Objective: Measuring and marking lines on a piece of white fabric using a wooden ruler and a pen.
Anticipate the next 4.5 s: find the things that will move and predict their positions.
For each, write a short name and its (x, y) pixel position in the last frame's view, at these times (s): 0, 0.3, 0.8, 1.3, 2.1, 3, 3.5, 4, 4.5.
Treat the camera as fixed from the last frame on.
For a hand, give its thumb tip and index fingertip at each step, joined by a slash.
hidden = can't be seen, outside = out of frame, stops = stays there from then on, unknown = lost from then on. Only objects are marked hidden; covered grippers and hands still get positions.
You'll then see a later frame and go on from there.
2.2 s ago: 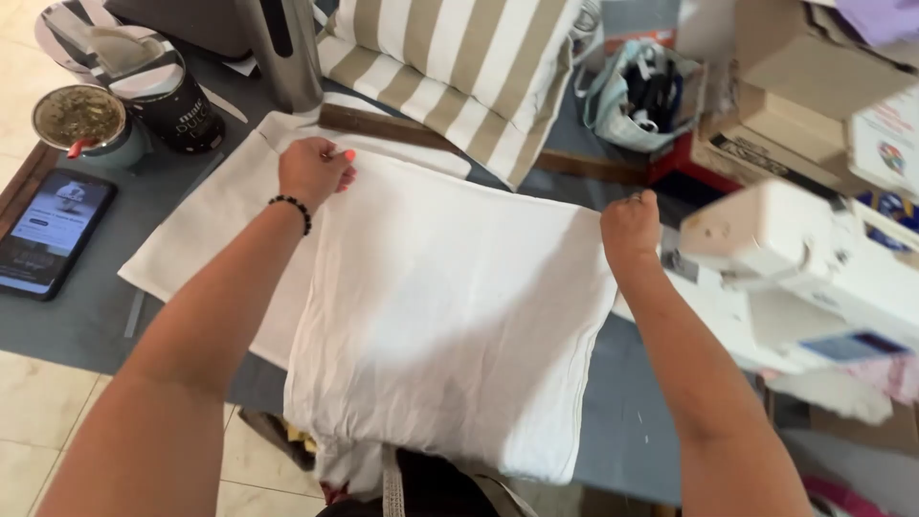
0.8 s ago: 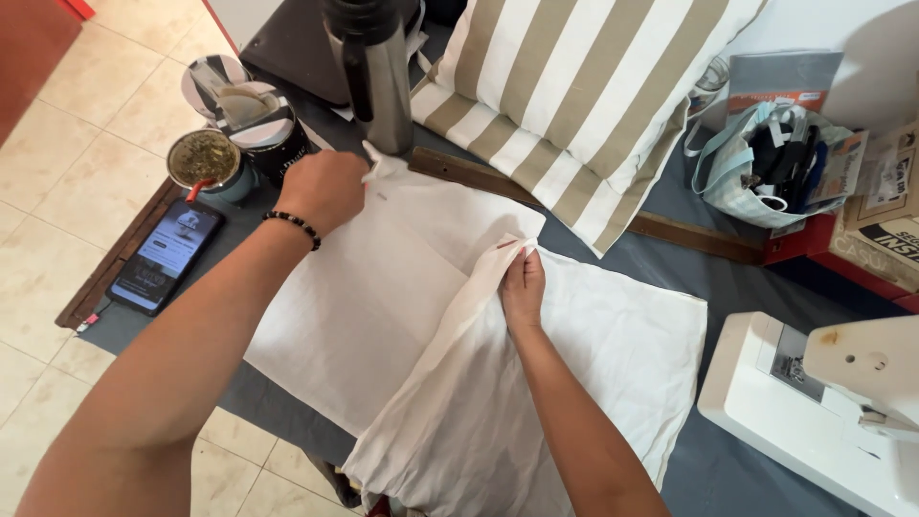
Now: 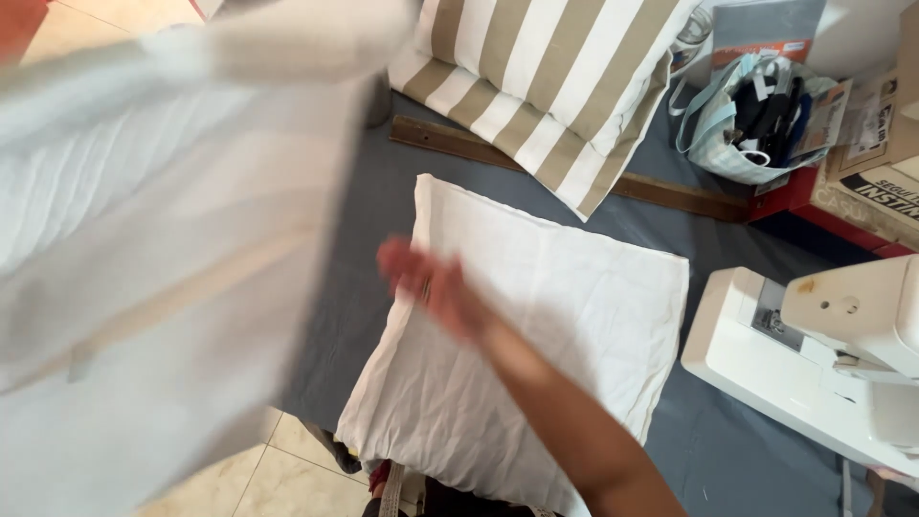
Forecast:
off-white fabric cover with flap: (419, 281) (449, 293) (493, 354) (469, 341) (466, 324) (469, 330) (456, 332) (446, 328) (435, 331)
right hand: (446, 250)/(400, 248) (578, 408)/(565, 359) (582, 395)/(589, 367) (554, 366)/(568, 341) (558, 357)/(567, 341) (549, 429)/(551, 416) (524, 442)/(526, 427) (549, 396)/(546, 398) (538, 383)/(541, 382)

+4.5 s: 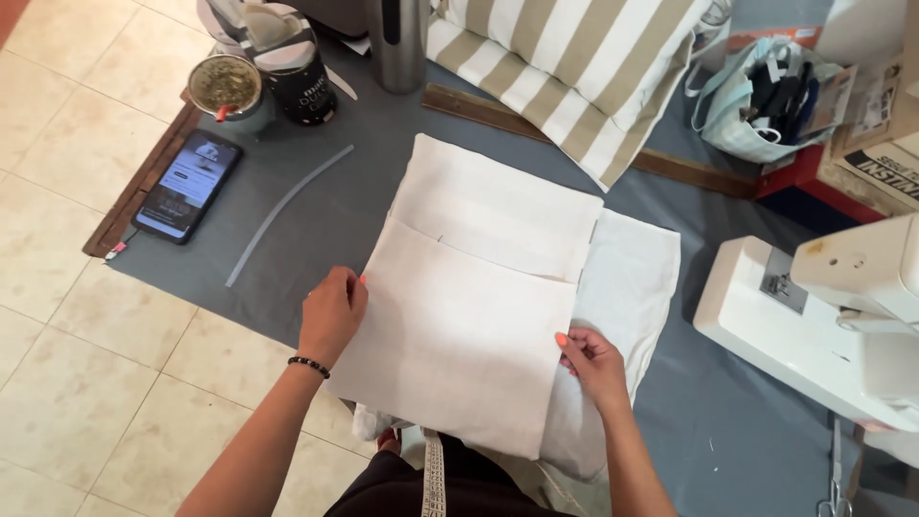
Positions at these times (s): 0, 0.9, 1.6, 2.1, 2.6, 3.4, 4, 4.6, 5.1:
off-white fabric cover with flap: (467, 287) (477, 291) (473, 280) (484, 268) (481, 268) (472, 278) stops
wooden ruler: (639, 159) (639, 159) (639, 159) (639, 159) (639, 159) (639, 159) (537, 127) (590, 128) (622, 213)
flat striped cushion cover: (538, 108) (538, 108) (538, 108) (538, 108) (538, 108) (538, 108) (538, 108) (560, 73) (620, 138)
left hand: (362, 287)/(356, 292) (405, 229)/(389, 220) (423, 157)/(428, 133) (439, 153)/(431, 141) (429, 139)/(426, 131) (406, 174)/(401, 170) (500, 219)/(508, 190) (572, 150)/(580, 127) (578, 121)/(603, 119)
right hand: (562, 339)/(564, 339) (571, 272)/(575, 281) (591, 226)/(587, 195) (592, 207)/(595, 193) (596, 195)/(593, 192) (583, 236)/(598, 231) (649, 191)/(656, 157) (651, 167)/(651, 161) unknown

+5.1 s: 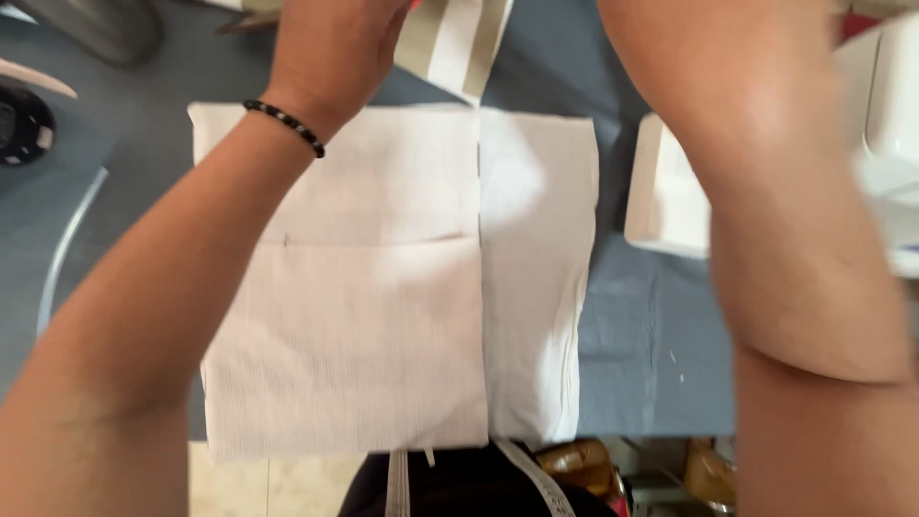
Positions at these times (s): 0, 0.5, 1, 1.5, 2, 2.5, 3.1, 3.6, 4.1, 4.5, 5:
large white folded fabric: (531, 273) (531, 273) (531, 273) (531, 273) (531, 273) (543, 280) (528, 254) stops
wooden ruler: (487, 143) (582, 375) (486, 340) (485, 355) (490, 375) (486, 363) (484, 376) (485, 373) (492, 349) (484, 344) (465, 306)
flat striped cushion cover: (438, 43) (379, 24) (317, 3) stops
left hand: (388, 25)/(424, 8) (471, 194)/(498, 188) (451, 265)/(495, 244) (498, 287)/(496, 227) (503, 288)/(504, 234) (500, 290)/(502, 233) (505, 309)/(507, 240) (504, 312)/(501, 241) (507, 299)/(510, 235) (512, 299)/(509, 232) (499, 294)/(508, 243)

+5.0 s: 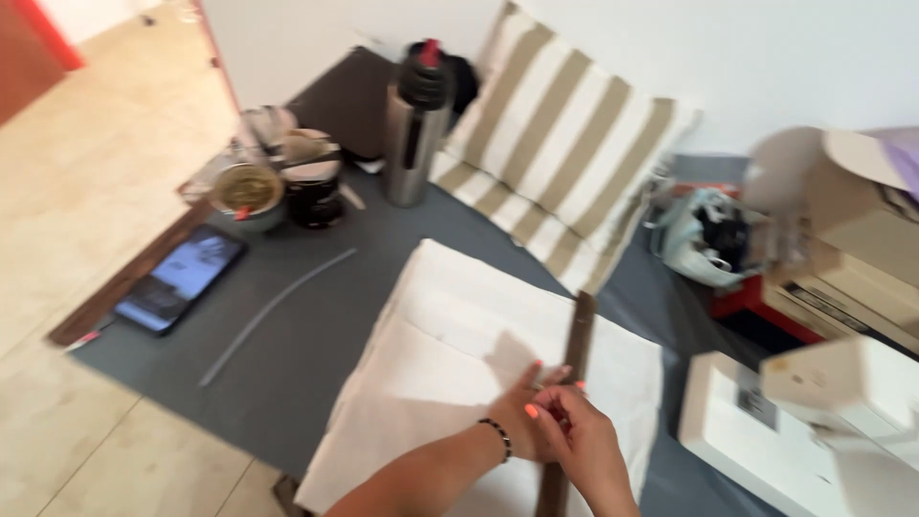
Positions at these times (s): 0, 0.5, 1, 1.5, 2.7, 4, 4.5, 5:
wooden ruler: (563, 431) (570, 400) (575, 404) (560, 442) (562, 416) (578, 461) stops
long translucent glue stick: (269, 307) (269, 307) (269, 307) (314, 290) hidden (710, 282) stops
left hand: (573, 445)/(583, 409) (476, 409)/(470, 409) (566, 454)/(576, 402) (567, 435)/(579, 401) (580, 447)/(588, 394) (246, 503)/(278, 497) (122, 455)/(149, 446) (156, 244)/(172, 233)
right hand: (535, 411)/(538, 412) (456, 398)/(461, 397) (331, 300)/(298, 277) (415, 296)/(400, 268) (707, 257)/(706, 260) unknown

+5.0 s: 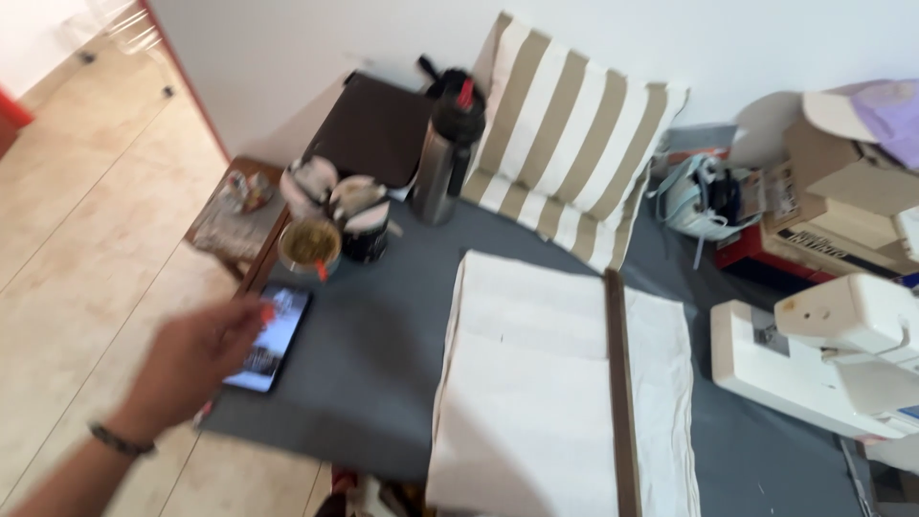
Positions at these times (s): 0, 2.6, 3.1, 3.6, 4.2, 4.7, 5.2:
striped stuffed cushion: (572, 122) hidden hidden hidden (498, 126) (491, 127) (491, 127)
flat striped cushion cover: (546, 218) (556, 139) (526, 195) (542, 224) stops
glass jar of pens: hidden (650, 158) (650, 158) (650, 158) (638, 175) (625, 177) (639, 172)

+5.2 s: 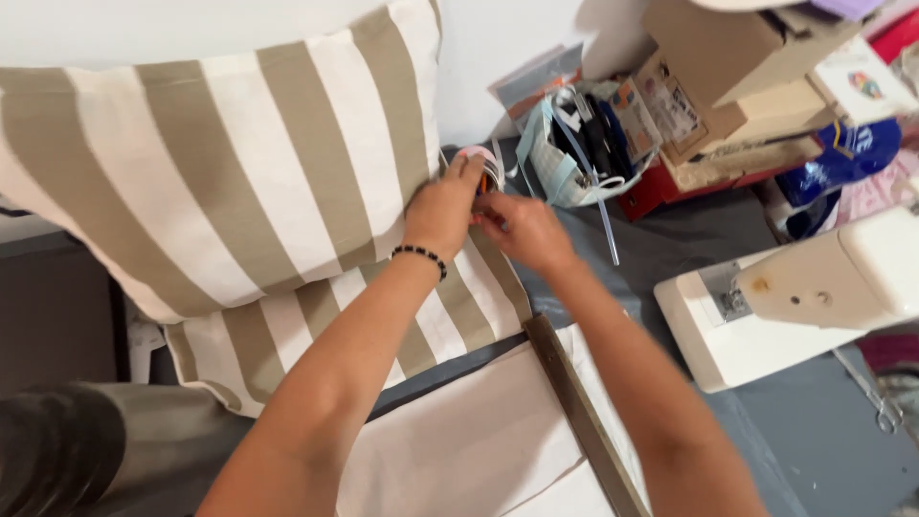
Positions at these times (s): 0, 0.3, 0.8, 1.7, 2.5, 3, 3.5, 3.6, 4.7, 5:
large white folded fabric: (603, 409) (603, 409) (603, 409) (603, 409) (639, 455) (646, 442) (693, 503) outside stops
wooden ruler: (589, 431) (589, 431) (589, 431) (589, 431) outside outside outside outside outside outside
glass jar of pens: (481, 172) (469, 165) (478, 169) (499, 233) hidden hidden hidden hidden hidden hidden
purple pen: hidden hidden (480, 162) (800, 454) outside outside outside outside (588, 350) (601, 375)
left hand: (465, 215)/(480, 152) (468, 210)/(468, 162) (476, 192)/(466, 144) (544, 515)/(541, 437) outside/(628, 467) outside/(626, 463) outside/(621, 459) stops
right hand: (480, 221)/(478, 204) (478, 180)/(484, 188) (487, 158)/(490, 162) (839, 497)/(857, 513) outside outside outside outside (600, 358)/(588, 343) (611, 382)/(599, 366)

